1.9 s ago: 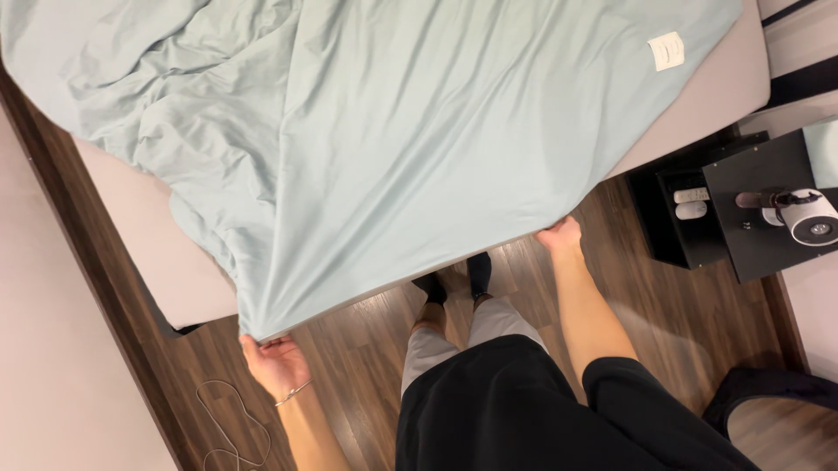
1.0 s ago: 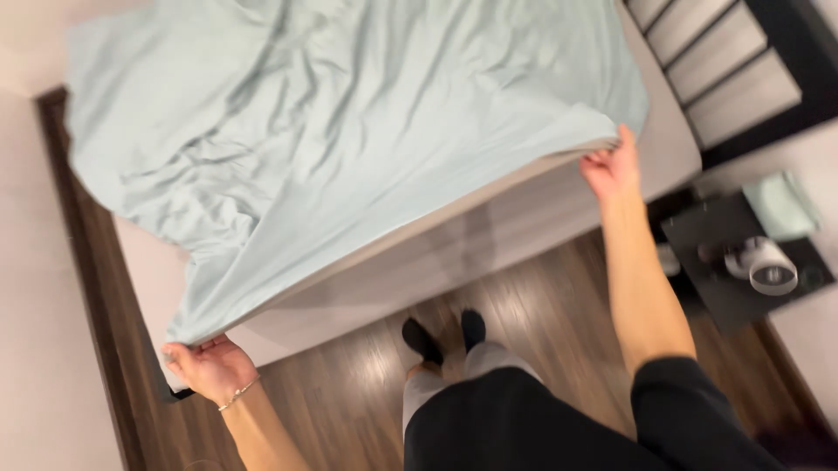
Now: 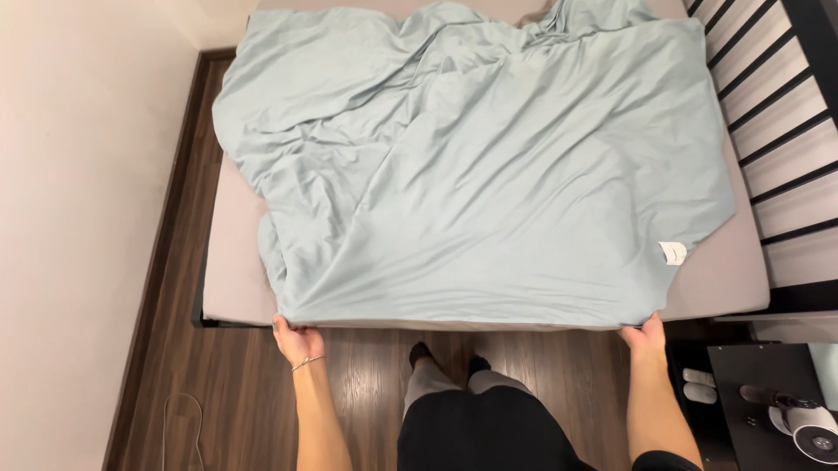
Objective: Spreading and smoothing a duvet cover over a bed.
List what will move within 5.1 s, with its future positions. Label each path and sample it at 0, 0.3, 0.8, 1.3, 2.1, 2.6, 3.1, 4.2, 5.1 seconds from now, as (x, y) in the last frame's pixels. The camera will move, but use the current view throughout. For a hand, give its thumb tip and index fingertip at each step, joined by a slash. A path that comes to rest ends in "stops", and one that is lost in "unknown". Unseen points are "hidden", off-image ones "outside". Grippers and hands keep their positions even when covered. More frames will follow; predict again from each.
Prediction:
light blue duvet: (471, 170) (467, 176) (446, 77) outside (411, 188) (427, 224) (486, 222) (498, 199) (505, 203)
left hand: (274, 315)/(282, 306) (300, 341)/(309, 329) (217, 126)/(225, 137) (45, 23)/(75, 30) (254, 317)/(258, 322) (411, 355)/(408, 355) (596, 305)/(586, 310) (600, 303)/(587, 308) (602, 309)/(592, 321)
right hand: (646, 298)/(631, 287) (641, 300)/(628, 299) (684, 121)/(697, 139) outside (587, 282)/(589, 287) (586, 320)/(587, 320) (606, 333)/(588, 320) (589, 327)/(582, 321) (602, 331)/(594, 323)

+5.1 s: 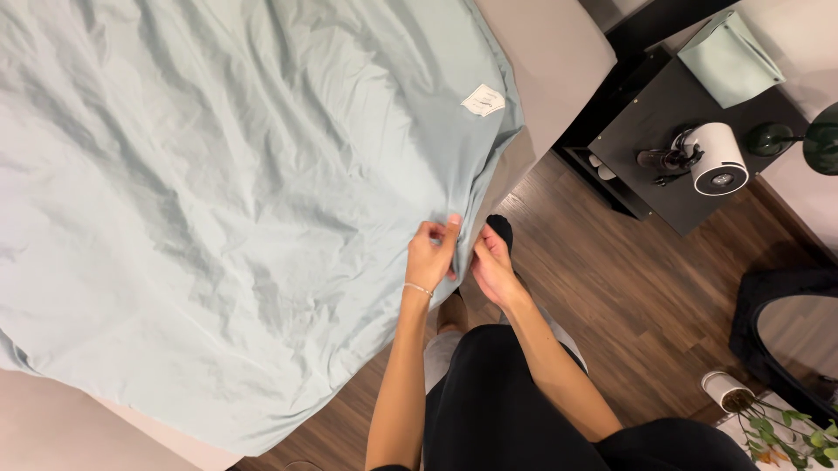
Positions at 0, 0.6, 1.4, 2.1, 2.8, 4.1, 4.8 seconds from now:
light blue duvet: (229, 190) (226, 194) (206, 172) (202, 173) (189, 174) (169, 69) (178, 92)
left hand: (452, 219)/(450, 243) (434, 226)/(437, 249) (431, 221)/(427, 243) (432, 188)/(427, 205) (369, 211)/(368, 223) (454, 186)/(435, 204) (482, 147)/(464, 174)
right hand: (474, 232)/(462, 225) (481, 228)/(469, 230) (457, 234)/(443, 232) (492, 221)/(461, 219) (486, 216)/(464, 221) (469, 157)/(449, 155) (548, 116)/(536, 111)

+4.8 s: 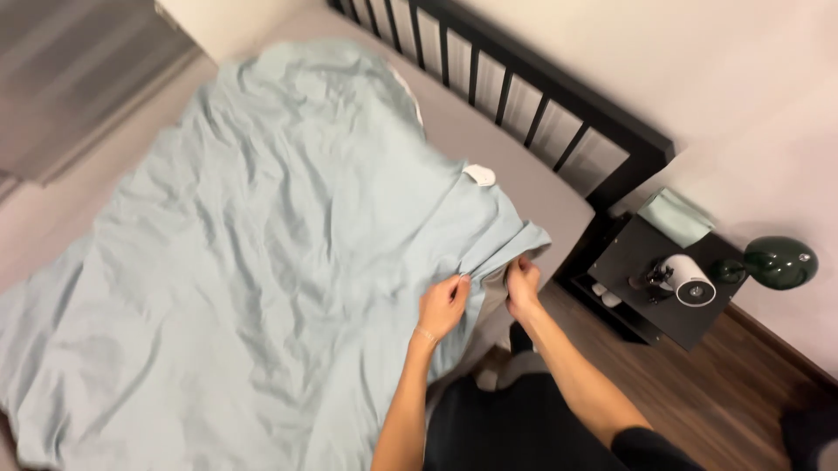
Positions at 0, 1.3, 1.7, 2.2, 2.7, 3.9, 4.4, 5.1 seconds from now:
light blue duvet: (262, 262) (321, 244) (321, 247) (326, 255) (325, 254) (326, 254) (315, 257) (311, 266)
left hand: (465, 278)/(456, 299) (515, 240)/(503, 264) (501, 236)/(504, 260) (507, 235)/(510, 261) (500, 233)/(514, 245) (500, 238)/(509, 258) (498, 232)/(503, 254) (478, 245)/(471, 258)
right hand: (513, 255)/(505, 254) (537, 273)/(526, 267) (533, 267)/(531, 273) (530, 269)/(519, 269) (535, 261)/(524, 259) (523, 271)/(516, 277) (533, 265)/(520, 274) (569, 284)/(567, 296)

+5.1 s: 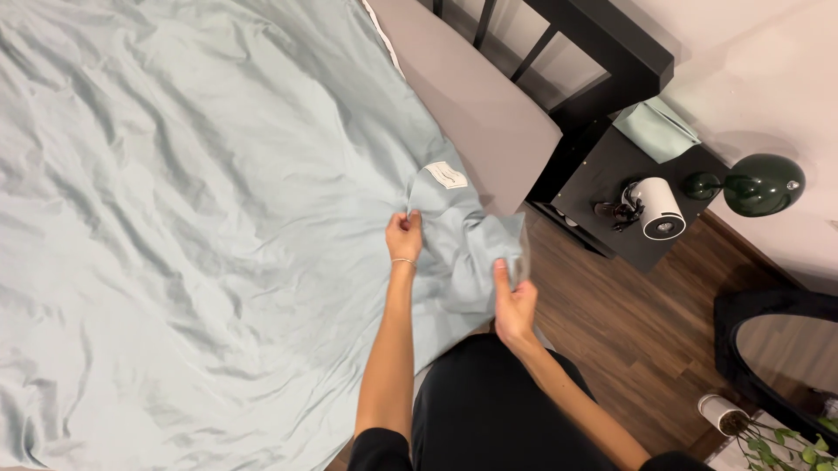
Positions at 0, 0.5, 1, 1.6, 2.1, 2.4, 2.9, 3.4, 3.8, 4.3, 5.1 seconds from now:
light blue duvet: (209, 222) (228, 218) (216, 245) (213, 270) (223, 264) (222, 255) (229, 238) (220, 222) (224, 212) (221, 218) (156, 181)
left hand: (417, 210)/(410, 220) (421, 199)/(416, 220) (318, 190)/(332, 210) (436, 324)/(456, 316) (403, 312)/(414, 298) (397, 307)/(403, 285) (391, 307)/(385, 286) (369, 316)/(381, 308) (383, 297)/(385, 286) (356, 298)/(365, 292) (268, 259)/(281, 254)
right hand: (504, 271)/(499, 280) (516, 266)/(510, 261) (528, 268)/(524, 259) (501, 248)/(495, 241) (508, 232)/(495, 229) (514, 188)/(505, 193) (519, 174)/(490, 176) (486, 153)/(474, 159) (510, 147)/(504, 150) (488, 155)/(479, 164) (428, 61)/(426, 62)

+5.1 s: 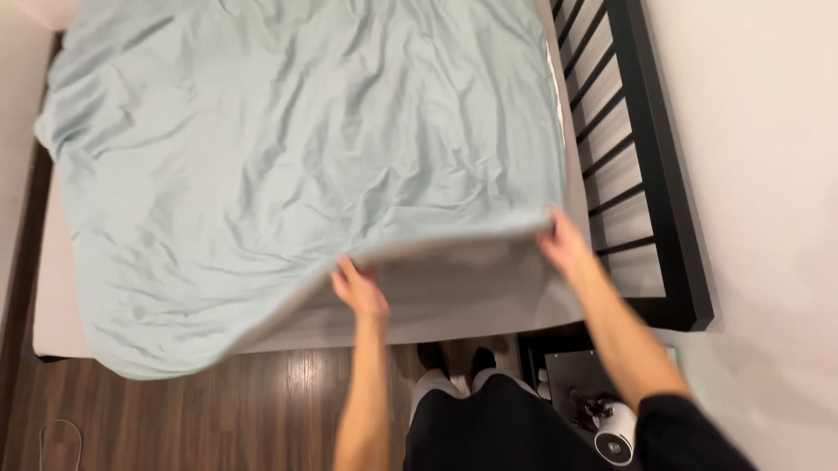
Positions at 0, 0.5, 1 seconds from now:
light blue duvet: (308, 150) (356, 112) (286, 107)
left hand: (337, 262)/(347, 264) (295, 232)/(307, 236) (316, 276)/(327, 277)
right hand: (551, 207)/(546, 204) (563, 138)/(579, 133) (522, 224)/(528, 222)

